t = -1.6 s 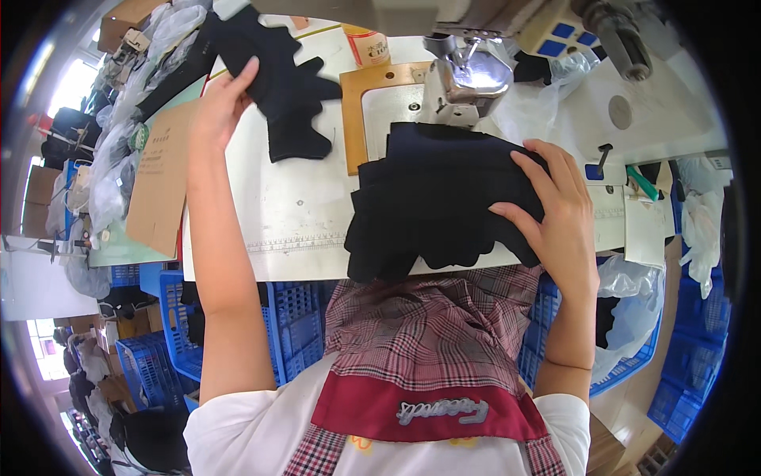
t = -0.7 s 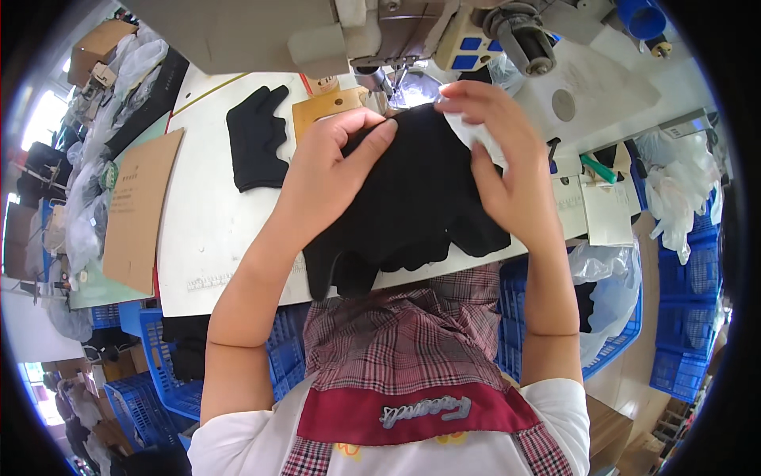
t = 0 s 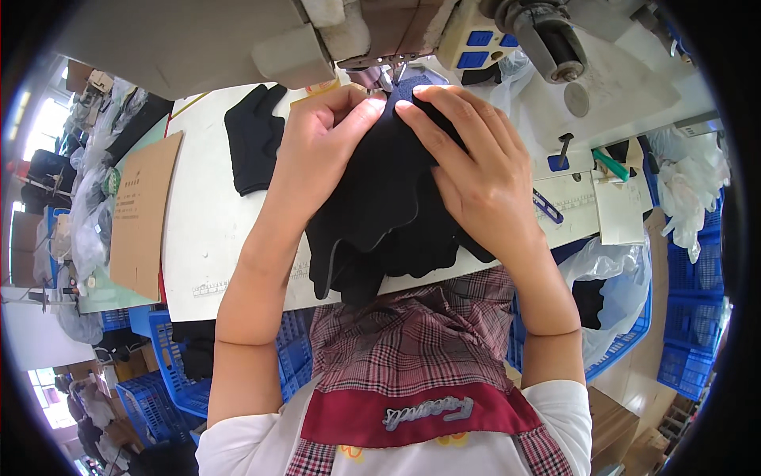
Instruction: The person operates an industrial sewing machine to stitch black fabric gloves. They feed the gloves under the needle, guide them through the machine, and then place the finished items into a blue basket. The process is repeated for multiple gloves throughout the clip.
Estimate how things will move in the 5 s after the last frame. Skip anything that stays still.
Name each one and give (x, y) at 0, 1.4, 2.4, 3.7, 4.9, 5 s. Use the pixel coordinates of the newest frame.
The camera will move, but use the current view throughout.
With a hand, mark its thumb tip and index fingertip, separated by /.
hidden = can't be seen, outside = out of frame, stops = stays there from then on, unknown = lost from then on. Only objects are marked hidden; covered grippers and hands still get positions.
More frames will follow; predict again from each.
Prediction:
black scalloped fabric piece: (383, 173) (394, 175) (406, 149) (433, 93) (417, 94) (414, 89)
left hand: (375, 101)/(376, 119) (371, 122)/(375, 117) (343, 157)/(376, 119) (369, 113)/(370, 93) (338, 125)/(340, 120) (336, 120)/(348, 129)
right hand: (438, 154)/(415, 110) (437, 158)/(413, 113) (464, 202)/(438, 151) (431, 149)/(419, 112) (424, 113)/(425, 91) (425, 112)/(425, 91)

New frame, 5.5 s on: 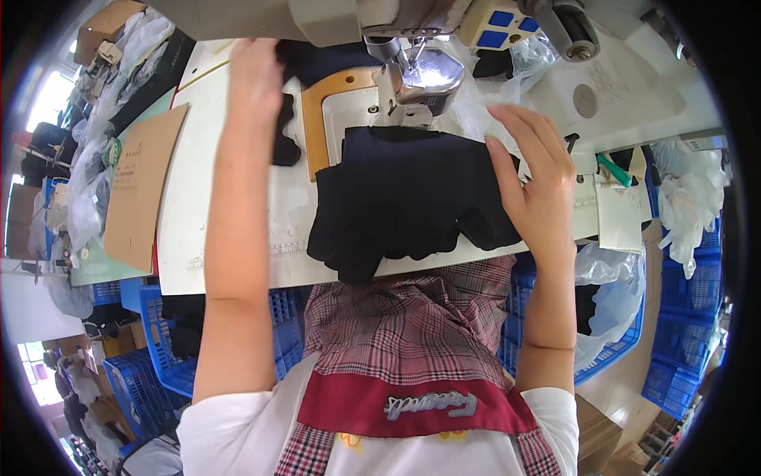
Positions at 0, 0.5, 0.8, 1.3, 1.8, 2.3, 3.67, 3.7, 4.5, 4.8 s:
black scalloped fabric piece: (319, 59) (258, 110) (248, 120) (261, 113) (274, 123) (254, 121) stops
black scalloped fabric piece: (414, 194) (414, 190) (411, 194) (416, 189) (421, 183) (388, 178) (378, 151) (377, 152) (402, 149) (407, 140)
left hand: (279, 23)/(287, 20) (289, 117)/(250, 98) (293, 117)/(250, 87) (345, 62)/(330, 49) (288, 85)/(293, 87) (392, 113)/(393, 135) (380, 99)/(381, 100) (380, 98)/(381, 101) (392, 92)/(394, 94) (361, 96)/(367, 87)
right hand: (492, 141)/(501, 112) (481, 170)/(515, 141) (481, 172)/(512, 145) (473, 174)/(488, 132) (490, 158)/(488, 121) (445, 180)/(449, 107) (449, 143)/(428, 93) (449, 143)/(428, 93) (446, 145)/(428, 101) (450, 141)/(430, 100)

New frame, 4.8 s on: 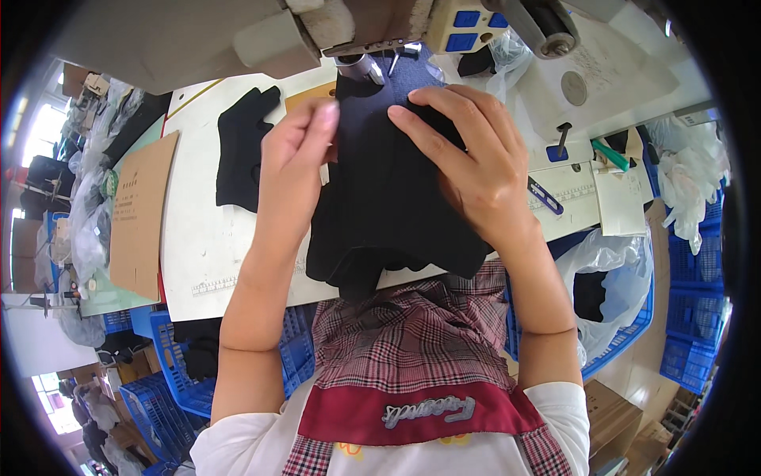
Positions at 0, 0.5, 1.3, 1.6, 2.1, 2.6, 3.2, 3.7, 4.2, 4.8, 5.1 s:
black scalloped fabric piece: (390, 155) (400, 132) (399, 96) (405, 79) (411, 67) (387, 80) (385, 76) (322, 68) (236, 150) stops
black scalloped fabric piece: hidden hidden (399, 210) (399, 210) (399, 210) (399, 210) (399, 210) (399, 210) (400, 210) (378, 177) (383, 170)
left hand: (340, 114)/(346, 102) (338, 150)/(369, 114) (337, 115)/(362, 80) (352, 110)/(364, 84) (363, 104)/(358, 88) (352, 96)/(352, 86) (340, 119)/(341, 126) (307, 47)/(313, 47) (226, 146)/(215, 141) (370, 109)/(367, 130) (370, 97)/(372, 112)
right hand: (434, 149)/(409, 110) (452, 180)/(432, 130) (437, 141)/(407, 96) (431, 136)/(407, 99) (436, 125)/(406, 93) (417, 98)/(416, 75) (417, 101)/(417, 78) (456, 126)/(462, 91) (467, 177)/(488, 145) (433, 161)/(431, 94) (437, 148)/(410, 102)

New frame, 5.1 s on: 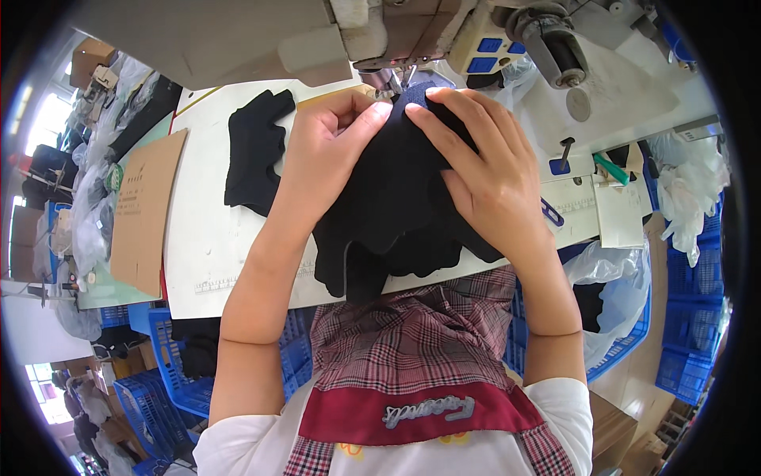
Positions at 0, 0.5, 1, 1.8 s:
black scalloped fabric piece: (395, 178) (383, 170) (378, 173) (391, 178)
left hand: (384, 106)/(385, 121) (377, 99)/(376, 112) (371, 125)/(369, 127) (380, 113)/(385, 114)
right hand: (446, 159)/(422, 113) (442, 149)/(423, 108) (435, 161)/(416, 115) (436, 168)/(413, 126)

